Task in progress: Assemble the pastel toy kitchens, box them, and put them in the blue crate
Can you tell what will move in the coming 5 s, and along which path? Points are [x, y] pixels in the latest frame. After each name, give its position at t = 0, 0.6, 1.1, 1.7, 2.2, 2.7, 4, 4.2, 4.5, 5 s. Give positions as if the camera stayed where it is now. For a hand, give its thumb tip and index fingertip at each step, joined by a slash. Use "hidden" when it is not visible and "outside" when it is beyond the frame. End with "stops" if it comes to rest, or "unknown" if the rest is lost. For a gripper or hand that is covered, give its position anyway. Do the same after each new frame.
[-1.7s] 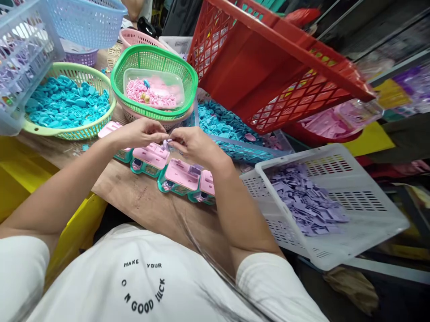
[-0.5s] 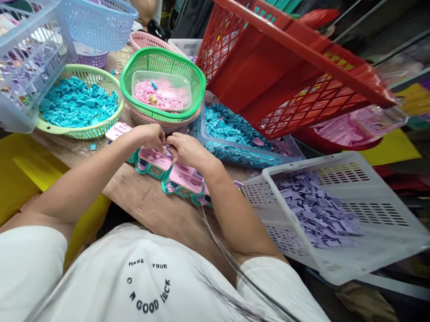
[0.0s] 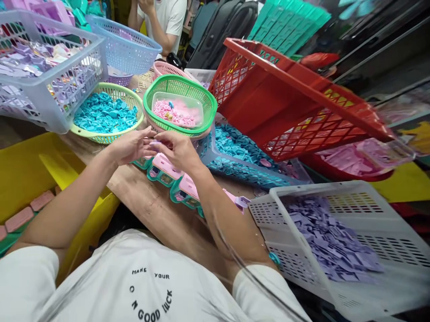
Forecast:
small purple plastic toy part with flap: [155, 141] [154, 140] [182, 157] stops
small purple plastic toy part with flap: hidden hidden [133, 200] [145, 203] [147, 199] [144, 176] [155, 134] [153, 129] [156, 131] hidden
left hand: [160, 128]/[160, 139] [155, 136]/[156, 139] [139, 160]/[142, 157] [153, 205]/[152, 191] [137, 196]/[143, 193] [137, 185]/[146, 170] [154, 138]/[145, 140] [158, 133]/[150, 132] [155, 125]/[151, 122] [250, 116]/[240, 117]
right hand: [153, 145]/[152, 142] [156, 137]/[157, 143] [150, 168]/[150, 165] [171, 186]/[165, 188] [148, 205]/[145, 198] [143, 171]/[145, 174] [154, 138]/[156, 143] [152, 135]/[156, 136] [191, 118]/[191, 123] [220, 146]/[218, 137]

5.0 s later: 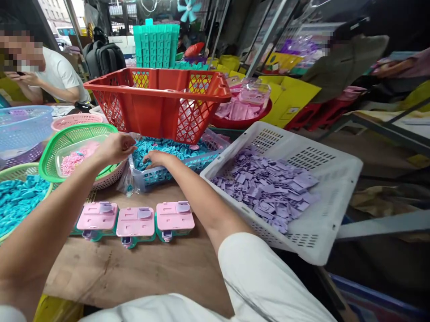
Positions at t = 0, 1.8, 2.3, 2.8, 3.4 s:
left hand: [135, 148]/[133, 149] [12, 200]/[21, 200] [12, 202]/[19, 203] [15, 201]/[19, 201] [19, 204]/[19, 205]
right hand: [146, 171]/[142, 164] [14, 201]/[20, 205] [31, 207]/[33, 205] [21, 214]/[26, 214] [56, 225]/[50, 224]

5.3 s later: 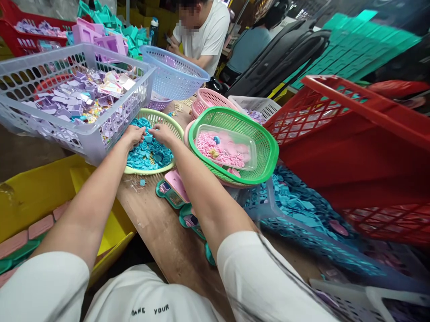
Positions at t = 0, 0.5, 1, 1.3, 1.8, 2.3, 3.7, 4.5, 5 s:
right hand: [150, 131]/[149, 134] [150, 138]/[153, 139] [141, 137]/[150, 139] [150, 149]/[151, 145] [151, 145]/[154, 142] outside outside outside/[282, 321] outside

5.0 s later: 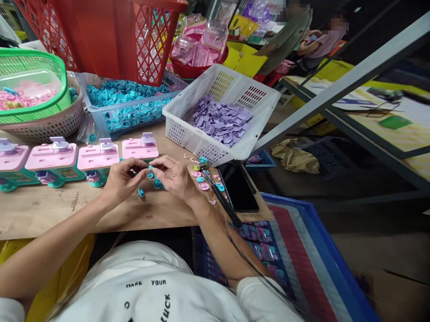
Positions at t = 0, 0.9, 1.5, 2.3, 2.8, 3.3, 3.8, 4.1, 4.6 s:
small blue plastic disc: [150, 167] [152, 147] [152, 151] [152, 151] [152, 151] [152, 151] [152, 151] [152, 151] hidden
round blue plastic cap: hidden hidden hidden [154, 168] [157, 168] [153, 145] [150, 145] [151, 149] [152, 152]
left hand: [150, 170]/[147, 170] [148, 147]/[148, 148] [144, 158]/[152, 151] [149, 164]/[155, 164] [156, 171]/[160, 162] [156, 145]/[154, 146] [147, 146]/[150, 145] [147, 150]/[151, 149] [139, 162]/[152, 155]
right hand: [152, 169]/[148, 168] [151, 145]/[149, 149] [156, 170]/[157, 163] [153, 172]/[151, 161] [152, 172]/[154, 176] [155, 146]/[147, 144] [152, 145]/[147, 144] [154, 150]/[149, 149] [154, 163]/[155, 164]

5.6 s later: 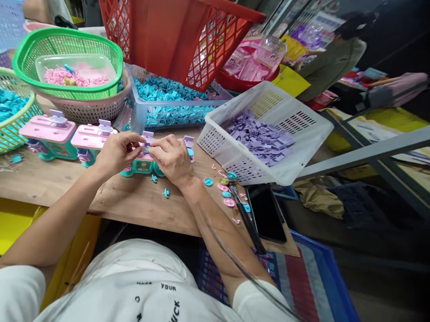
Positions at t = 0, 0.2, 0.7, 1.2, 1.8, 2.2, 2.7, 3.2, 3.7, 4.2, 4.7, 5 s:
round blue plastic cap: hidden hidden hidden hidden hidden [185, 187] [152, 150] [149, 149] [150, 151] [149, 153] [148, 149] [148, 149]
left hand: [145, 148]/[145, 147] [145, 150]/[144, 151] [146, 151]/[146, 155] [144, 152]/[146, 152] [145, 159]/[151, 153] [173, 190]/[183, 183] [160, 146]/[152, 147] [147, 149]/[150, 148] [145, 154]/[149, 152] [143, 156]/[149, 154] [137, 164]/[146, 160] [155, 195]/[157, 191]
right hand: [146, 152]/[146, 156] [147, 154]/[146, 157] [149, 153]/[148, 158] [150, 150]/[148, 153] [164, 163]/[162, 162] [181, 190]/[179, 189] [153, 154]/[147, 146] [151, 150]/[146, 145] [153, 152]/[145, 146] [151, 155]/[145, 146] [157, 157]/[152, 150] [161, 196]/[159, 194]

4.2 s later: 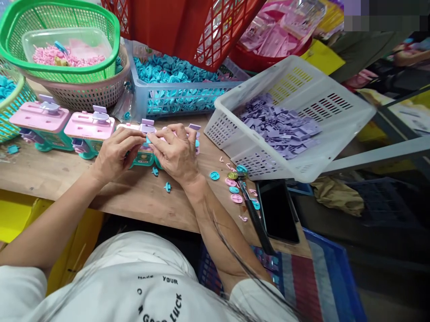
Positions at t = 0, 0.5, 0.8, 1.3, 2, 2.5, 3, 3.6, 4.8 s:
small blue plastic disc: [167, 187] [167, 187] [159, 186] [108, 150] [98, 133] hidden hidden [105, 134] [110, 138]
left hand: [140, 146]/[146, 144] [132, 155]/[141, 151] [153, 189]/[155, 185] [106, 150]/[108, 148] [95, 137]/[95, 140] unknown
right hand: [148, 145]/[142, 135] [154, 147]/[149, 139] [160, 189]/[158, 187] [105, 152]/[100, 150] [98, 129]/[96, 132] [87, 114]/[85, 118] [91, 116]/[89, 119] [104, 128]/[104, 133] [99, 133]/[103, 139]

